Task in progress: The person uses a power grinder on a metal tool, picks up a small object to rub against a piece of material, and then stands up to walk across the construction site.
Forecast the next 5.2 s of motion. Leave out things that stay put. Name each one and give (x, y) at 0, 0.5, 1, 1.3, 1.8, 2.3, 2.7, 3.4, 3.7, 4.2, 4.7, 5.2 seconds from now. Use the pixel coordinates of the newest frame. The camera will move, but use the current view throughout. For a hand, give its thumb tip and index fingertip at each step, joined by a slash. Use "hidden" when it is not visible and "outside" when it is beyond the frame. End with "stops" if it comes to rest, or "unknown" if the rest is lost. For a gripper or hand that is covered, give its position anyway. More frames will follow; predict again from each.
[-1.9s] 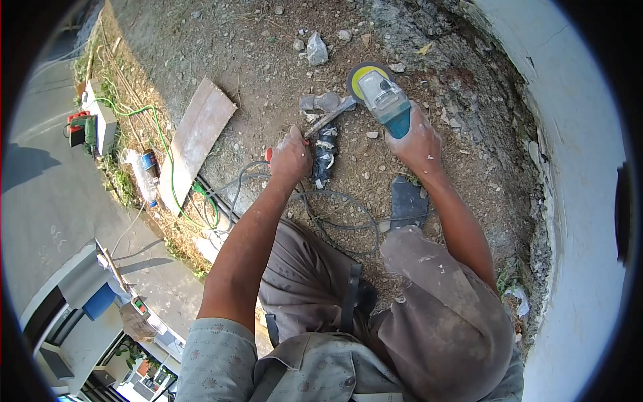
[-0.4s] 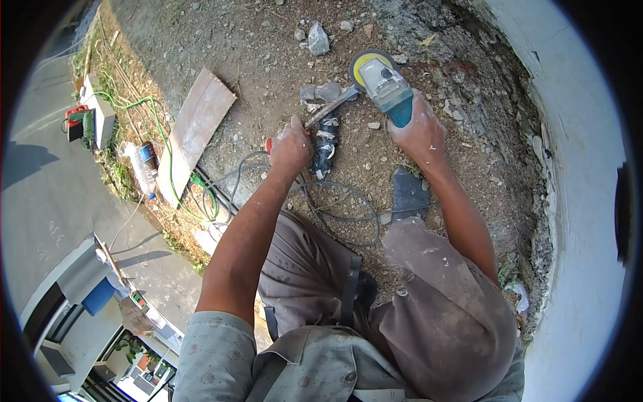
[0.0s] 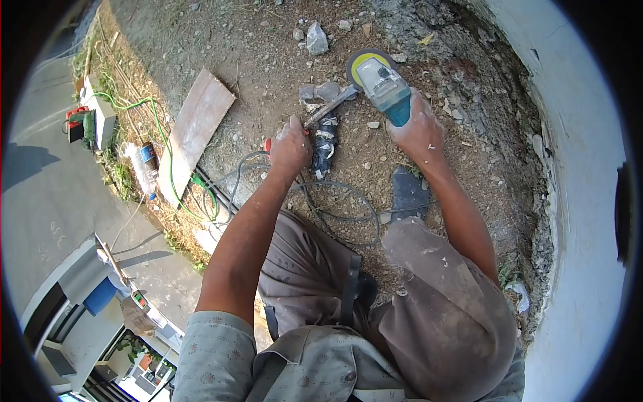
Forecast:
teal angle grinder with yellow disc: (386, 90) (385, 90) (387, 88) (383, 92) (394, 92) (388, 115) (388, 115) (389, 122) stops
right hand: (393, 119)/(413, 89) (393, 119)/(411, 87) (392, 118)/(412, 86) (391, 121)/(410, 89) (398, 121)/(419, 93) (392, 147)/(414, 115) (390, 149)/(412, 118) (392, 154)/(412, 126) stops

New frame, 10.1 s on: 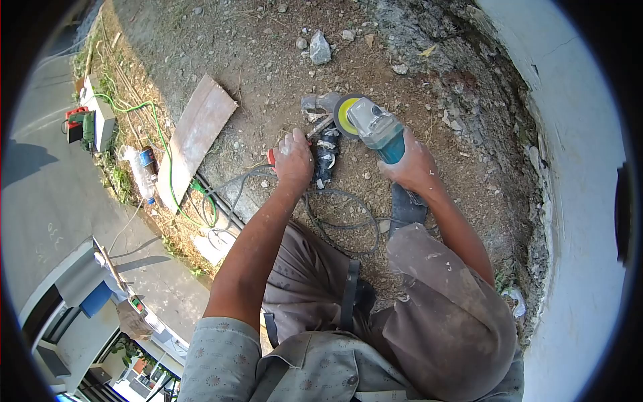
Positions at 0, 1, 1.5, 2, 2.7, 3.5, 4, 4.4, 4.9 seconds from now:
teal angle grinder with yellow disc: (380, 130) (391, 127) (391, 126) (393, 131) (395, 127) (394, 124) (392, 124) (392, 122) (396, 126)
right hand: (385, 162)/(402, 133) (390, 164)/(412, 137) (390, 162)/(411, 134) (393, 167)/(415, 138) (395, 163)/(418, 133) (397, 159)/(419, 132) (392, 161)/(416, 130) (391, 159)/(414, 130) (396, 162)/(416, 135)

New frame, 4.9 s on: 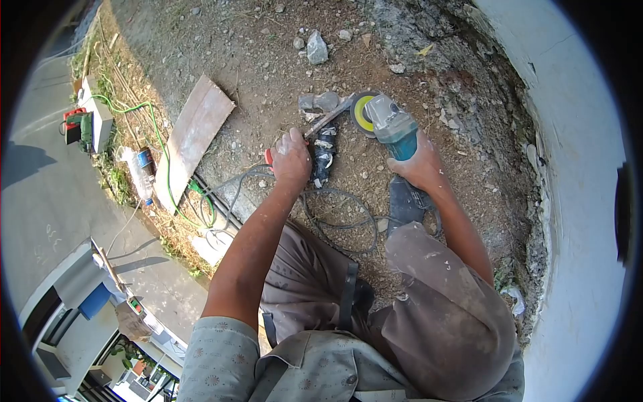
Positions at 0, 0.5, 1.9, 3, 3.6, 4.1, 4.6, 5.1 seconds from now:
teal angle grinder with yellow disc: (393, 125) (394, 127) (394, 107) (401, 99) (397, 107) (394, 106) (391, 98) (400, 112)
right hand: (393, 161)/(413, 134) (393, 162)/(414, 137) (392, 141)/(414, 116) (394, 131)/(419, 110) (392, 139)/(418, 113) (391, 138)/(418, 111) (387, 130)/(412, 105) (393, 145)/(421, 116)

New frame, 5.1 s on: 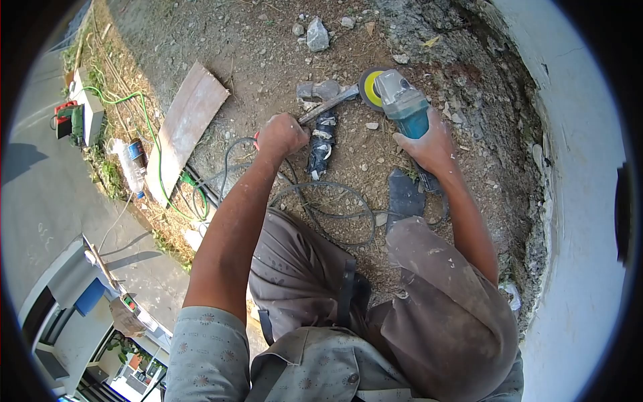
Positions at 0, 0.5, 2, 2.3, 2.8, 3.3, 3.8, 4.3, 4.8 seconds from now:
teal angle grinder with yellow disc: (404, 104) (400, 100) (405, 111) (400, 105) (395, 98) (394, 90) (402, 94) (398, 103) (391, 101)
right hand: (396, 137)/(425, 109) (394, 132)/(421, 108) (402, 142)/(430, 102) (397, 136)/(425, 97) (392, 129)/(420, 89) (390, 121)/(418, 82) (397, 128)/(426, 82) (397, 132)/(423, 89) (389, 132)/(416, 86)

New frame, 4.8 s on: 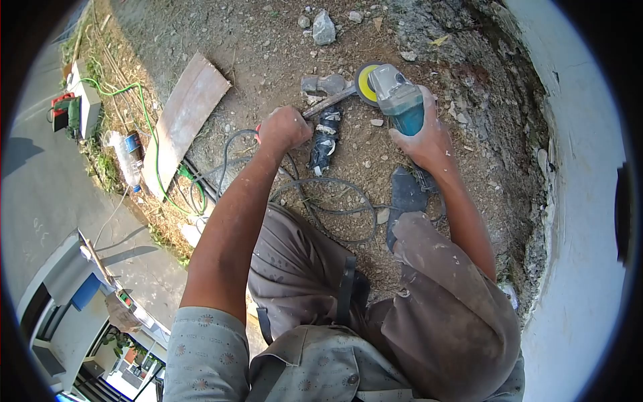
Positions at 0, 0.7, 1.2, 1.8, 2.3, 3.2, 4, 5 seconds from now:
teal angle grinder with yellow disc: (399, 98) (399, 94) (398, 81) (409, 110) (403, 100) (399, 85) (405, 104) (403, 91)
right hand: (396, 129)/(425, 85) (398, 125)/(425, 79) (393, 112)/(422, 70) (403, 142)/(434, 99) (400, 131)/(429, 87) (397, 115)/(426, 72) (400, 137)/(430, 94) (397, 124)/(427, 82)

